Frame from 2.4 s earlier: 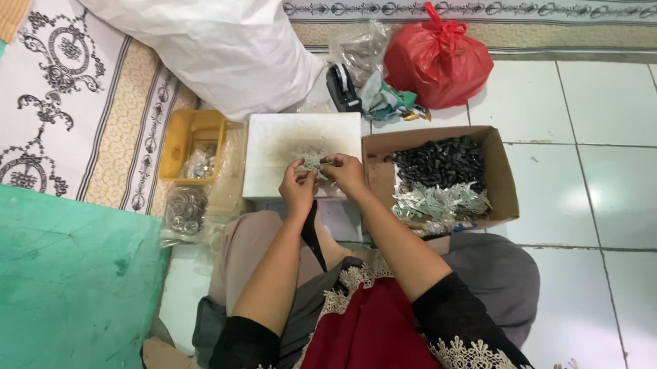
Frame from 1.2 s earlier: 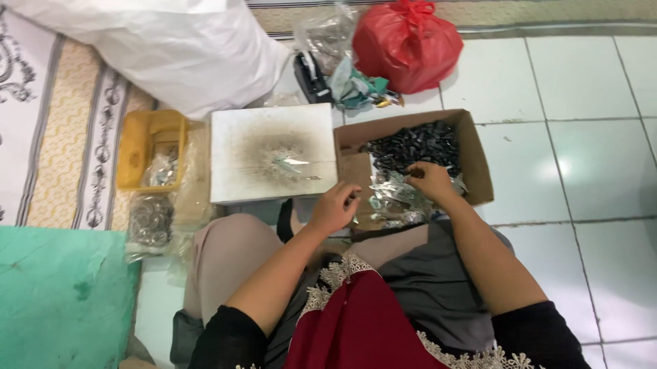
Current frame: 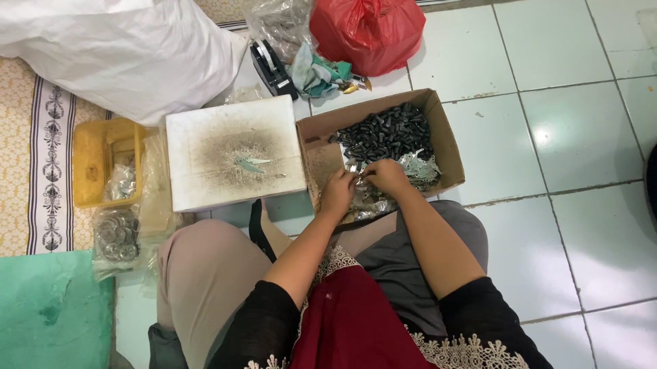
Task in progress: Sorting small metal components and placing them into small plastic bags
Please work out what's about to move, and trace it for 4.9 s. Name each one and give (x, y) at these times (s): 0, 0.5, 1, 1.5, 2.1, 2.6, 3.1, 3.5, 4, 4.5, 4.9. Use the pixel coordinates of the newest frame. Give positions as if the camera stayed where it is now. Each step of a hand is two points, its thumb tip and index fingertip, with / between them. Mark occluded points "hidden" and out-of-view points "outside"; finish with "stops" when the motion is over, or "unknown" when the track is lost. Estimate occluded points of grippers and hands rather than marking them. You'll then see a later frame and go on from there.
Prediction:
bunch of flat silver metal pieces: (358, 175) (332, 164) (258, 158) (258, 156) (255, 152) (255, 152) hidden hidden hidden hidden hidden
bunch of flat silver metal pieces: hidden hidden hidden hidden hidden hidden (360, 183) (360, 174) (351, 170) (265, 165) (246, 156)
left hand: (357, 180)/(356, 177) (331, 171)/(322, 163) (240, 165)/(232, 156) (244, 167)/(232, 144) (272, 170)/(270, 152) (357, 189)/(358, 177) (356, 193)/(355, 186) (356, 181)/(358, 179) (353, 176)/(346, 170) (260, 168)/(258, 172) (235, 165)/(225, 162)
right hand: (367, 178)/(363, 175) (335, 166)/(339, 160) (266, 159)/(267, 146) (260, 153)/(256, 141) (324, 148)/(321, 138) (374, 180)/(365, 171) (368, 188)/(367, 181) (367, 181)/(366, 172) (354, 170)/(358, 159) (267, 171)/(270, 158) (255, 156)/(254, 147)

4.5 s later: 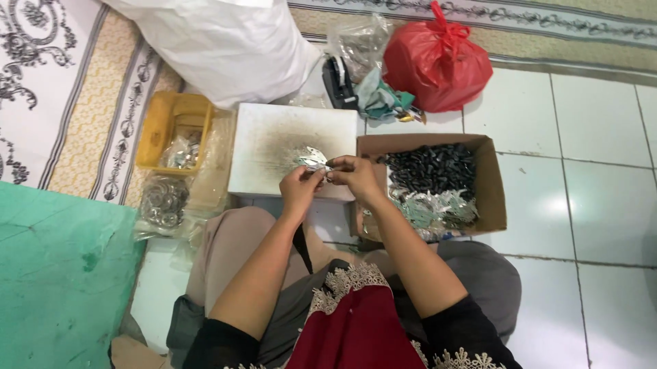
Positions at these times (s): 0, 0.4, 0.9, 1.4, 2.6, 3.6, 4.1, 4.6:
bunch of flat silver metal pieces: (324, 169) (306, 157) (316, 152) (316, 152) hidden hidden hidden hidden
bunch of flat silver metal pieces: hidden hidden hidden hidden (393, 202) (380, 192) (333, 174) (307, 155)
left hand: (324, 171)/(319, 174) (298, 162)/(291, 157) (320, 174)/(323, 164) (384, 220)/(392, 206) (393, 207)/(392, 198) (382, 191)/(376, 175) (331, 169)/(322, 156) (291, 152)/(286, 142)
right hand: (326, 175)/(330, 163) (313, 159)/(314, 150) (364, 157)/(367, 149) (404, 217)/(401, 206) (396, 214)/(393, 206) (386, 200)/(386, 192) (333, 181)/(336, 179) (319, 158)/(323, 150)

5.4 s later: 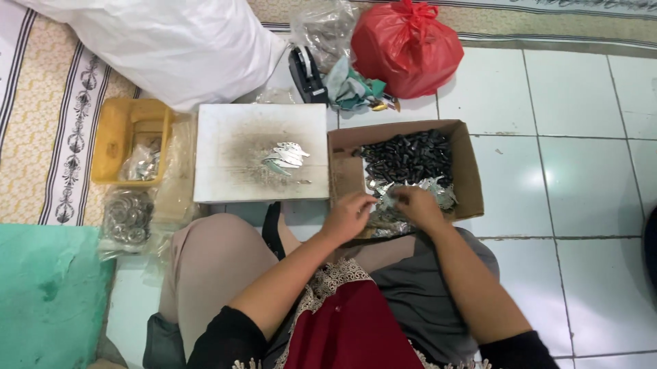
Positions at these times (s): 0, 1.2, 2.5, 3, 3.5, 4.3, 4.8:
bunch of flat silver metal pieces: hidden hidden (379, 188) (378, 185) (376, 188) (333, 178) (273, 153)
left hand: (369, 206)/(377, 202) (375, 214)/(378, 206) (376, 197)/(375, 180) (376, 194)/(372, 183) (370, 196)/(368, 187) (329, 188)/(325, 183) (260, 163)/(255, 153)
right hand: (397, 205)/(394, 195) (391, 204)/(390, 204) (388, 193)/(387, 188) (391, 188)/(390, 182) (392, 185)/(392, 180) (336, 177)/(344, 165) (282, 154)/(285, 142)

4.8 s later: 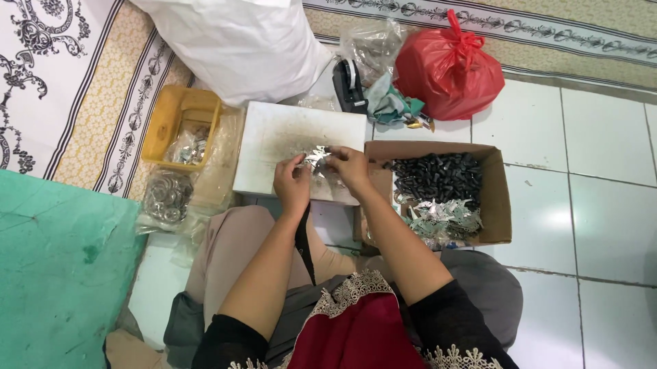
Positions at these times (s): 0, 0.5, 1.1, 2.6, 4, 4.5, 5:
bunch of flat silver metal pieces: hidden hidden (416, 216) (416, 211) (411, 200) (357, 164) (334, 158)
left hand: (305, 165)/(302, 155) (373, 205)/(377, 200) (398, 231)/(406, 218) (419, 222)/(410, 211) (414, 209)/(406, 204) (356, 173)/(351, 165) (322, 164)/(324, 152)
right hand: (325, 160)/(329, 149) (416, 183)/(417, 172) (426, 231)/(417, 208) (413, 212)/(414, 206) (412, 204)/(414, 197) (360, 166)/(362, 159) (384, 170)/(384, 157)

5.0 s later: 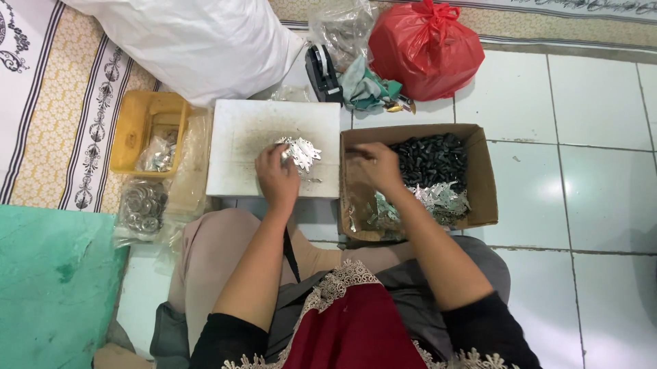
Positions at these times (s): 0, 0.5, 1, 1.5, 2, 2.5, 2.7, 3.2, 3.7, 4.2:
bunch of flat silver metal pieces: hidden hidden hidden hidden (397, 209) (393, 191) (391, 191) (387, 189) (388, 194) (334, 168)
left hand: (289, 158)/(288, 147) (389, 219)/(394, 205) (381, 217)/(387, 204) (386, 217)/(386, 220) (388, 214)/(385, 211) (381, 197)/(380, 184) (382, 198)/(381, 181) (383, 199)/(382, 183) (386, 201)/(387, 187) (337, 177)/(326, 154)
right hand: (356, 158)/(355, 145) (411, 214)/(407, 205) (408, 214)/(407, 209) (405, 221)/(406, 217) (402, 218)/(404, 212) (402, 198)/(405, 187) (401, 199)/(402, 186) (399, 198)/(399, 186) (395, 200)/(394, 190) (338, 175)/(340, 162)

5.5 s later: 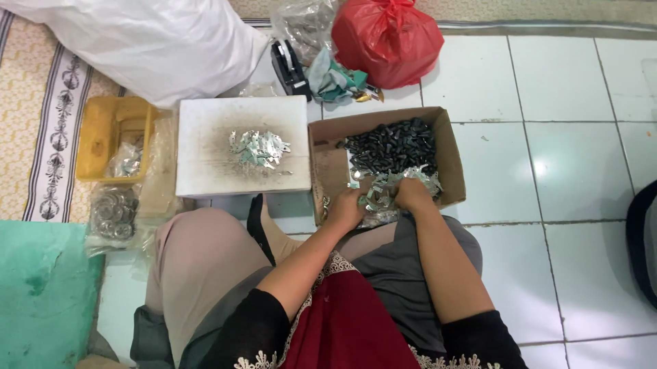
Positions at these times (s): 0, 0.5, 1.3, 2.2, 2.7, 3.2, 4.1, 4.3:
left hand: (363, 208)/(363, 196) (364, 213)/(364, 194) (367, 209)/(363, 205) (362, 209)/(363, 207) (366, 207)/(369, 198) (361, 189)/(357, 181) (361, 181)/(357, 175) (362, 181)/(358, 176)
right hand: (396, 201)/(394, 197) (389, 197)/(387, 196) (378, 213)/(380, 201) (381, 202)/(386, 197) (381, 207)/(382, 204) (377, 204)/(379, 196) (376, 185)/(377, 179) (376, 183)/(376, 177)

